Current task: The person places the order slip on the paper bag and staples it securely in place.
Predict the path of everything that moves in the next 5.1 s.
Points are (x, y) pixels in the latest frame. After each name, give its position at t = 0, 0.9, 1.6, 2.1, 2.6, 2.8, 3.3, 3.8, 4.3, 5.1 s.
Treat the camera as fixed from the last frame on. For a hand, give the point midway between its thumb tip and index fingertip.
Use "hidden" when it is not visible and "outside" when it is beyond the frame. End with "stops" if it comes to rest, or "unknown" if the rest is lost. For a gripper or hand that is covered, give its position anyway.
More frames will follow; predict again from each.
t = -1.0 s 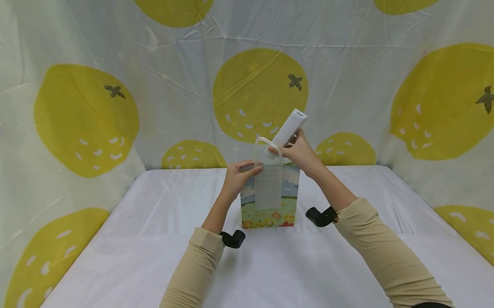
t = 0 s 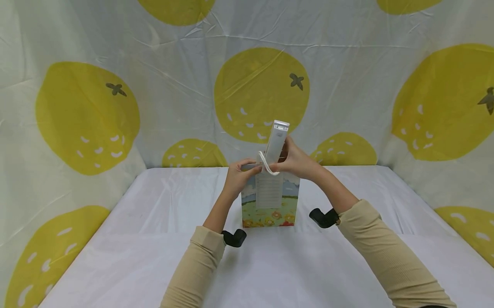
white stapler: (276, 144) (272, 150) stops
left hand: (267, 166) (267, 166) (267, 167) (266, 167) (267, 166) (269, 167) (278, 173) (276, 173) (274, 170) (274, 170)
right hand: (276, 152) (275, 157) (274, 158) (274, 158) (275, 157) (275, 158) (274, 159) (274, 160) (275, 164) (275, 163)

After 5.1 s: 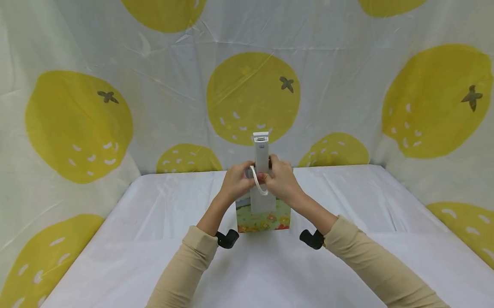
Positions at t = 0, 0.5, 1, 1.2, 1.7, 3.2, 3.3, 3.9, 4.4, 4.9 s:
white stapler: (262, 155) (261, 153) (260, 153) (261, 152) (260, 152) (269, 147) (270, 147) (276, 145) (296, 142) (320, 153)
left hand: (266, 172) (266, 173) (267, 173) (267, 173) (265, 171) (259, 170) (259, 170) (259, 170) (256, 168) (253, 165)
right hand: (267, 166) (266, 165) (266, 165) (266, 165) (265, 167) (272, 156) (273, 155) (279, 151) (291, 143) (317, 145)

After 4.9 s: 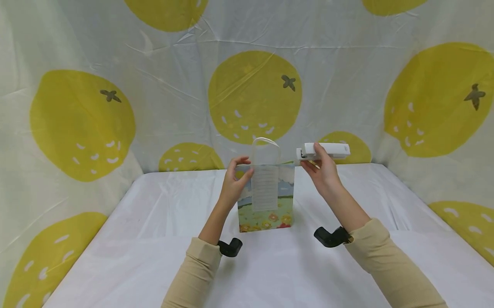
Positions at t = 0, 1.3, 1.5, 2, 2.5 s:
white stapler: (323, 151) (334, 220) stops
left hand: (256, 163) (249, 169) (249, 169) (246, 172) (241, 176)
right hand: (320, 144) (335, 208) (336, 213) (336, 219) (324, 215)

